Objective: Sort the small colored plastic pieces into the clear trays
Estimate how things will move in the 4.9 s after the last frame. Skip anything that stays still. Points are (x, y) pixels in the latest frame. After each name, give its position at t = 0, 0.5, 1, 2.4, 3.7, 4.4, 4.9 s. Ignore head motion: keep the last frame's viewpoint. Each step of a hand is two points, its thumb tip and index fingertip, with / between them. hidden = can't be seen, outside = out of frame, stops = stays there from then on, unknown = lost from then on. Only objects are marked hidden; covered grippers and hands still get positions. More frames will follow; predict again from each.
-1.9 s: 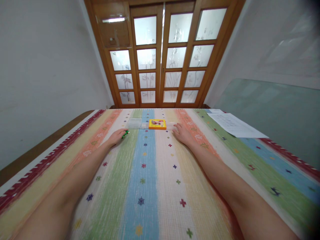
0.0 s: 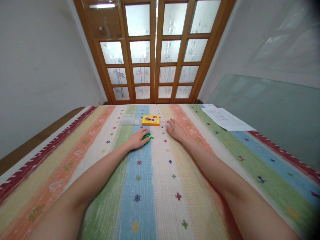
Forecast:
clear hinged plastic box: (165, 122) hidden hidden hidden (153, 125) (149, 129) (157, 133)
clear hinged plastic box: (127, 118) (127, 118) (129, 120) (131, 123) (111, 123) stops
left hand: (150, 138)/(150, 132) (142, 129)/(143, 123) (130, 126)/(126, 117) (136, 127)/(133, 121) (146, 130)/(146, 120) (152, 131)/(146, 119) (156, 141)/(155, 124)
right hand: (167, 127)/(167, 122) (156, 128)/(156, 121) (158, 130)/(157, 123) (159, 130)/(158, 123) (160, 128)/(158, 121) (155, 131)/(152, 129) (164, 124)/(160, 121)

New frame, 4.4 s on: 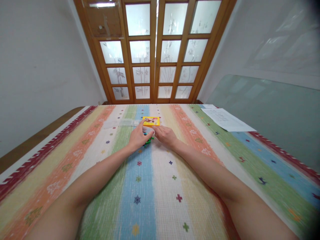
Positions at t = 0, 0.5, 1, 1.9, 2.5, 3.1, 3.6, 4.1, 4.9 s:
clear hinged plastic box: (150, 129) (157, 134) (150, 125) (167, 124) stops
left hand: (153, 132)/(146, 119) (157, 142)/(156, 124) (147, 130)/(144, 118) (141, 132)/(144, 126) (143, 132)/(144, 125) (145, 131)/(145, 126) (141, 128)/(141, 124) (133, 127)/(133, 120) (134, 128)/(133, 119)
right hand: (156, 132)/(152, 130) (164, 125)/(160, 121) (156, 133)/(152, 126) (172, 127)/(170, 127) (152, 126)/(151, 121) (157, 111)/(156, 110) (151, 120)/(151, 119) (137, 127)/(137, 123) (137, 123)/(137, 122)

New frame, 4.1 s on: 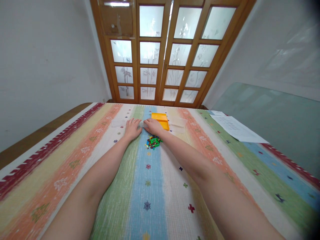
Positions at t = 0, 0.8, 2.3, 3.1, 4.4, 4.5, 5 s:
left hand: (141, 128)/(141, 121) (142, 129)/(141, 119) (131, 127)/(132, 120) (134, 127)/(132, 120) (125, 122)/(126, 115) (120, 122)/(122, 115) (117, 128)/(116, 121)
right hand: (145, 128)/(145, 124) (145, 124)/(146, 123) (136, 125)/(135, 119) (135, 128)/(135, 124) (137, 121)/(136, 114) (135, 123)/(133, 116) (122, 126)/(121, 124)

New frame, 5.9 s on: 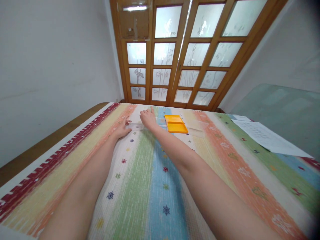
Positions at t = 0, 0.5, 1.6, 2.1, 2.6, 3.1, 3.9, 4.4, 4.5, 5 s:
left hand: (131, 130)/(130, 117) (132, 130)/(132, 118) (146, 129)/(146, 125) (146, 131)/(146, 127) (146, 131)/(146, 129) (145, 130)/(146, 129) (147, 129)/(150, 124) (166, 142)/(167, 142) (166, 143)/(168, 142) (168, 144)/(169, 144)
right hand: (141, 116)/(141, 115) (153, 123)/(151, 118) (189, 138)/(187, 137) (190, 137)/(188, 137) (190, 137)/(188, 137) (190, 136)/(188, 136) (191, 136)/(188, 132) (185, 139)/(183, 140) (183, 140)/(181, 141) (182, 142)/(181, 144)

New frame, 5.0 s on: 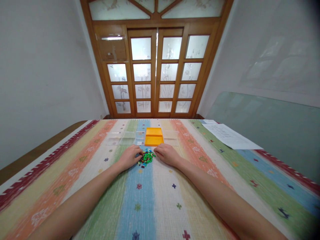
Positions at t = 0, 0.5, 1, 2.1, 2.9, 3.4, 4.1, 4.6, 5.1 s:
small red plastic piece: (141, 154) (128, 143) (109, 138) hidden hidden hidden hidden hidden hidden
small brown plastic piece: hidden hidden hidden hidden (142, 154) (137, 147) (125, 139) (128, 140) (128, 140)
left hand: (142, 157)/(144, 157) (131, 144)/(132, 144) (112, 138)/(112, 138) (131, 148)/(133, 147) (142, 157)/(143, 158) (136, 149)/(137, 148) (124, 142)/(127, 138) (125, 143)/(127, 137) (136, 150)/(139, 147)
right hand: (156, 153)/(156, 154) (156, 153)/(156, 154) (156, 153)/(157, 154) (156, 152)/(155, 153) (154, 155)/(154, 156) (154, 155)/(154, 155) (154, 155)/(154, 155) (154, 155)/(153, 155) (151, 164)/(145, 160)

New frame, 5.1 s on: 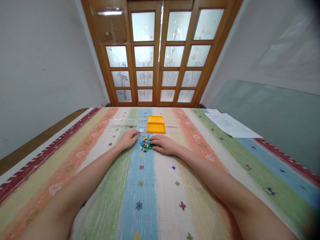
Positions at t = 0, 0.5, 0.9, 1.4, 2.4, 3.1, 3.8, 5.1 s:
pile of small colored plastic pieces: (146, 145) (151, 143) (153, 143) (155, 143) (153, 143) (155, 143) (150, 142) (153, 143)
left hand: (139, 136)/(141, 134) (148, 148)/(152, 139) (147, 145)/(152, 141) (151, 150)/(154, 141) (150, 150)/(151, 138) (151, 155)/(157, 144) (145, 143)/(145, 135) (147, 146)/(150, 138)
right hand: (153, 149)/(148, 145) (158, 140)/(158, 140) (159, 138)/(156, 139) (160, 137)/(159, 138) (158, 141)/(158, 139) (159, 139)/(155, 139) (157, 141)/(153, 139) (158, 138)/(156, 140)

